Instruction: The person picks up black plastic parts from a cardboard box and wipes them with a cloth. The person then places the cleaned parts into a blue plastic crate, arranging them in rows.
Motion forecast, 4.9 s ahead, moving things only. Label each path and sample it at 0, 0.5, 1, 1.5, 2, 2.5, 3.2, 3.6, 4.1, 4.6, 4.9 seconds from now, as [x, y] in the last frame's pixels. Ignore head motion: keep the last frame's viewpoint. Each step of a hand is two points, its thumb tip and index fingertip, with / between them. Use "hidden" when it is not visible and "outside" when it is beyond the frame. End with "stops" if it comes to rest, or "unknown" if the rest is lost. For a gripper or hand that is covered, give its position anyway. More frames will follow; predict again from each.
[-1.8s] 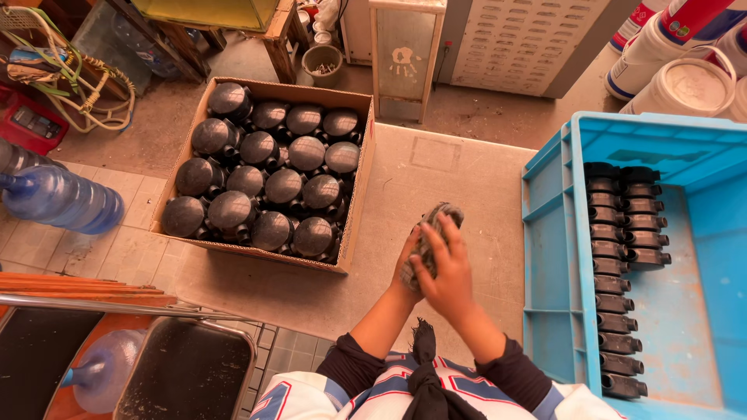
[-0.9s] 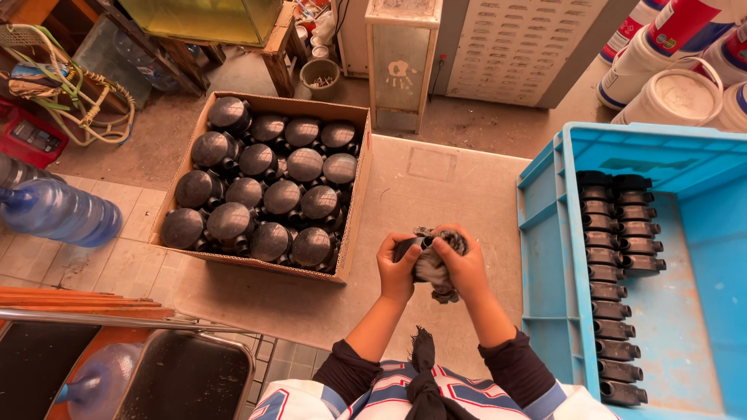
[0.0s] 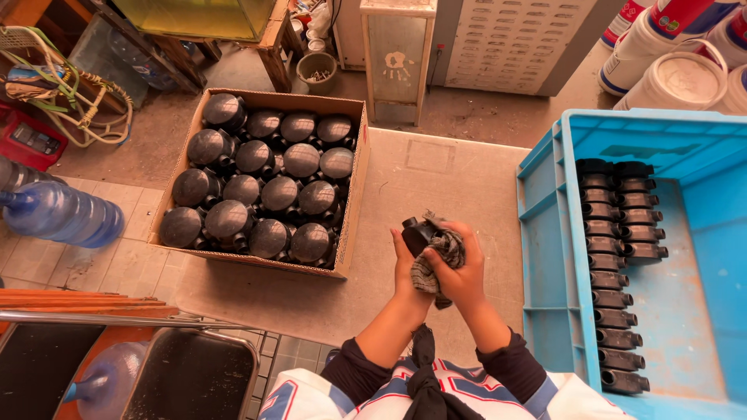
gray striped cloth: [438, 257] [446, 250] [458, 235] [450, 247] [462, 243] [452, 260] [442, 255] [446, 248] [426, 256] [417, 259] [467, 268]
round black plastic part: [420, 243] [431, 240] [434, 264] [428, 259] [436, 259] [426, 249] [423, 251] [409, 249] [417, 246] [426, 250] [442, 253]
left hand: [389, 232]/[433, 237] [407, 230]/[438, 239] [426, 252]/[449, 242] [425, 241]/[440, 236] [427, 247]/[438, 240] [400, 239]/[415, 226] [446, 301]/[428, 226] [429, 286]/[407, 213] [429, 249]/[431, 218] [420, 240]/[435, 246] [429, 247]/[439, 247]
right hand: [422, 256]/[442, 229] [427, 271]/[456, 223] [447, 229]/[450, 217] [444, 234]/[444, 219] [460, 230]/[461, 216] [430, 272]/[453, 244] [423, 289]/[432, 217] [437, 257]/[449, 230] [416, 270]/[423, 240] [399, 302]/[411, 257] [447, 290]/[459, 253]

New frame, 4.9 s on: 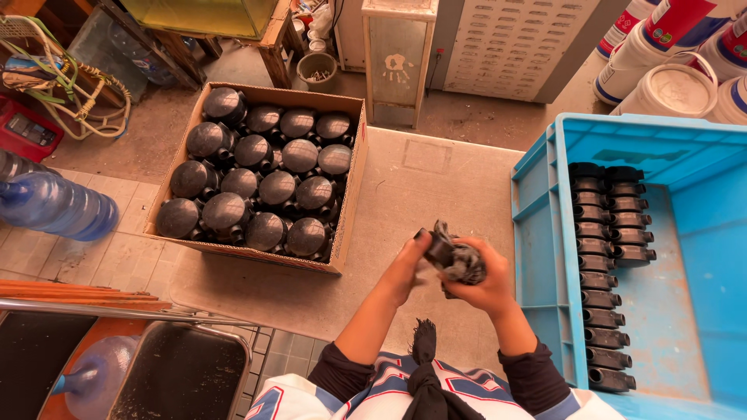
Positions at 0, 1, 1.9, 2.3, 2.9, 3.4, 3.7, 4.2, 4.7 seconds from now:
gray striped cloth: [462, 264] [488, 281] [476, 280] [456, 297] [426, 287] [401, 249] [412, 244] [452, 281] [444, 280]
round black plastic part: [438, 249] [459, 262] [435, 254] [426, 247] [399, 245] [391, 261] [393, 252] [398, 252] [416, 257]
left hand: [425, 243]/[435, 243] [439, 254]/[454, 256] [425, 250]/[437, 255] [421, 248]/[414, 249] [392, 240]/[387, 231] [384, 235]/[395, 233] [390, 246]/[393, 235] [366, 237]/[385, 237] [388, 246]/[402, 244]
right hand: [442, 285]/[455, 249] [483, 290]/[493, 278] [469, 263]/[469, 255] [447, 270]/[447, 263] [407, 287]/[437, 253] [377, 281]/[394, 252] [387, 253]/[413, 234] [433, 265]/[457, 260] [432, 276]/[444, 249]

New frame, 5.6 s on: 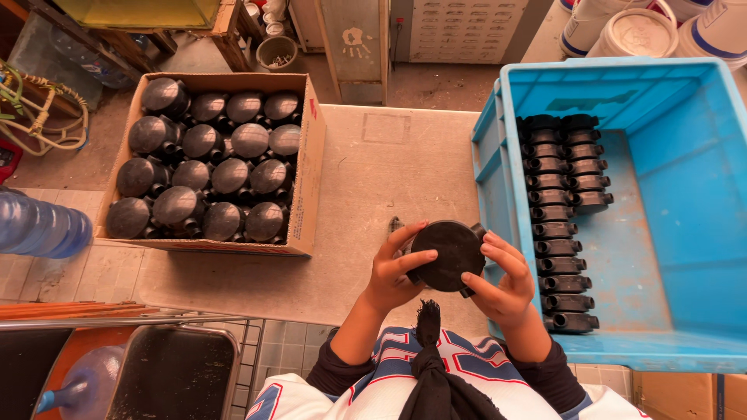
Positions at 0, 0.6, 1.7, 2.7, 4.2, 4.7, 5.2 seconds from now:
round black plastic part: [446, 255] [591, 235] [623, 216] [617, 203] hidden hidden hidden
open cardboard box of black parts: [214, 166] [214, 166] [214, 166] [214, 166] [231, 173] [236, 172] [253, 202]
left hand: [439, 273]/[439, 261] [576, 258]/[575, 215] [649, 229]/[598, 216] [646, 209]/[590, 209] [244, 246]/[221, 241] [251, 249]/[232, 256] [264, 292]/[251, 299]
right hand: [470, 266]/[462, 282] [568, 266]/[591, 248] [614, 216]/[618, 201] [614, 214]/[621, 202] [289, 182]/[307, 144] [298, 196]/[308, 148] [326, 236]/[337, 189]

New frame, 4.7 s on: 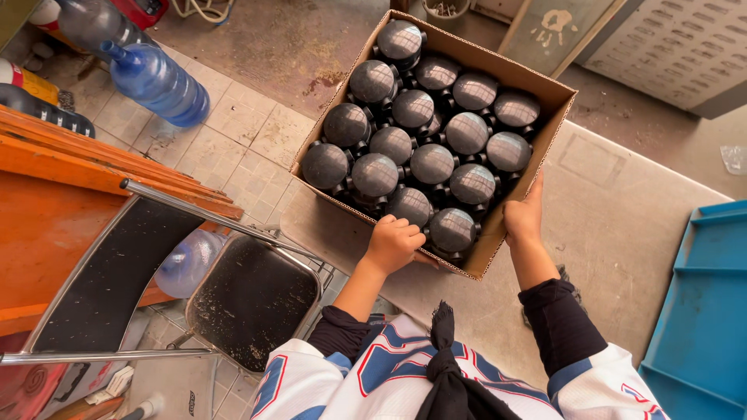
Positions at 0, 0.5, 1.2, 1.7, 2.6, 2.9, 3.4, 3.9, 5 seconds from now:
gray striped cloth: [560, 286] [560, 286] [560, 286] [560, 286] [560, 286] [560, 286] [553, 314] [568, 318] [604, 307]
round black plastic part: [399, 41] [399, 41] [399, 41] [404, 78] [435, 120] [512, 160] [555, 279] [531, 293] [558, 303]
open cardboard box of black parts: [430, 146] [431, 185] [425, 200] stops
left hand: [443, 251]/[418, 248] [436, 300]/[415, 298] [414, 247]/[403, 242] [405, 55]/[388, 56] [429, 102]/[424, 82] [522, 149]/[491, 122] [579, 265]/[591, 265] [545, 274]/[570, 282] [602, 291]/[633, 303]
right hand: [506, 212]/[546, 166] [512, 266]/[551, 222] [517, 226]/[567, 201] [450, 113]/[446, 115] [433, 128]/[450, 128] [522, 187]/[523, 186] [580, 319]/[599, 302] [601, 352]/[617, 346] [609, 369]/[609, 343]

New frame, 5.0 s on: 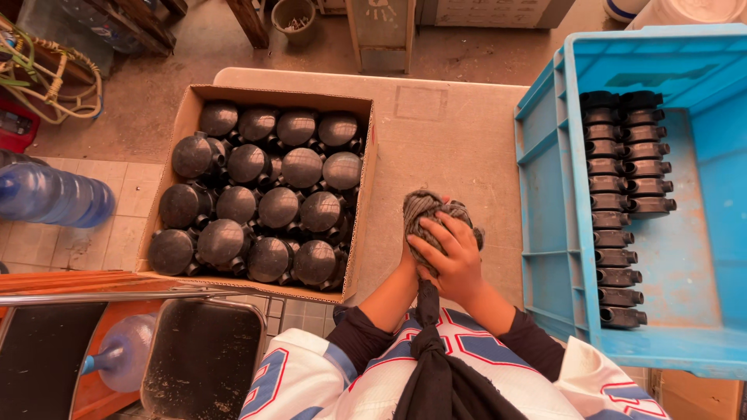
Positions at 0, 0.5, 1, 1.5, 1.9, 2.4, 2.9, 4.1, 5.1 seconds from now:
gray striped cloth: [434, 218] [456, 214] [486, 204] [490, 227] [463, 232] [446, 228] [450, 223] [492, 215] [510, 208]
round black plastic part: [423, 233] [436, 229] [446, 234] [437, 225] [432, 235] hidden hidden [464, 239] [464, 230]
left hand: [416, 206]/[450, 204] [456, 256]/[443, 218] [459, 264]/[451, 227] [453, 253]/[442, 218] [456, 254]/[444, 228] [414, 208]/[437, 193] [424, 212]/[454, 202] [468, 230]/[462, 214] [479, 233]/[438, 210]
right hand: [416, 266]/[410, 245] [459, 216]/[457, 214] [489, 195]/[486, 190] [488, 247]/[494, 249] [463, 240]/[462, 210] [443, 244]/[446, 215] [433, 243]/[434, 218] [484, 209]/[474, 202] [504, 206]/[513, 205]

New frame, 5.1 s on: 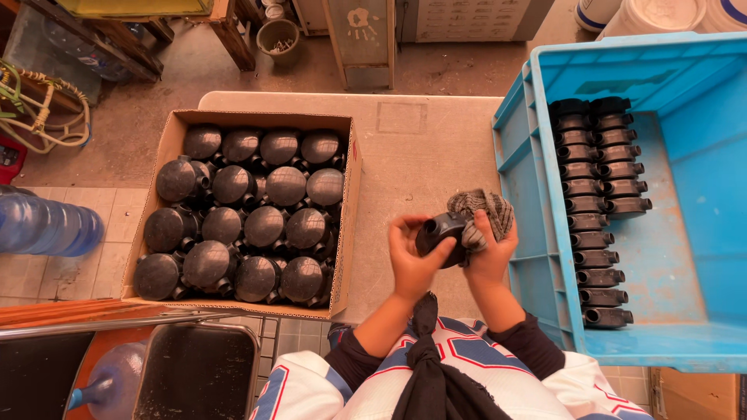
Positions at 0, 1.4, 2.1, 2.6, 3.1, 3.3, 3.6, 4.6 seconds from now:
gray striped cloth: [483, 216] [485, 211] [478, 248] [441, 228] [465, 238] [472, 229] [441, 251] [458, 238]
round black plastic part: [444, 239] [463, 259] [437, 236] [431, 232] [442, 252] [445, 258] [418, 246] [428, 262]
left hand: [458, 242]/[419, 222] [464, 285]/[467, 253] [449, 247]/[429, 226] [433, 251]/[441, 234] [434, 243]/[442, 226] [427, 253]/[445, 230] [400, 224]/[398, 234] [420, 229]/[450, 219]
right hand: [483, 214]/[491, 213] [478, 196]/[483, 195] [479, 229]/[464, 223] [412, 245]/[416, 237] [451, 244]/[455, 234] [472, 230]/[467, 211] [427, 269]/[439, 249] [451, 238]/[449, 229]

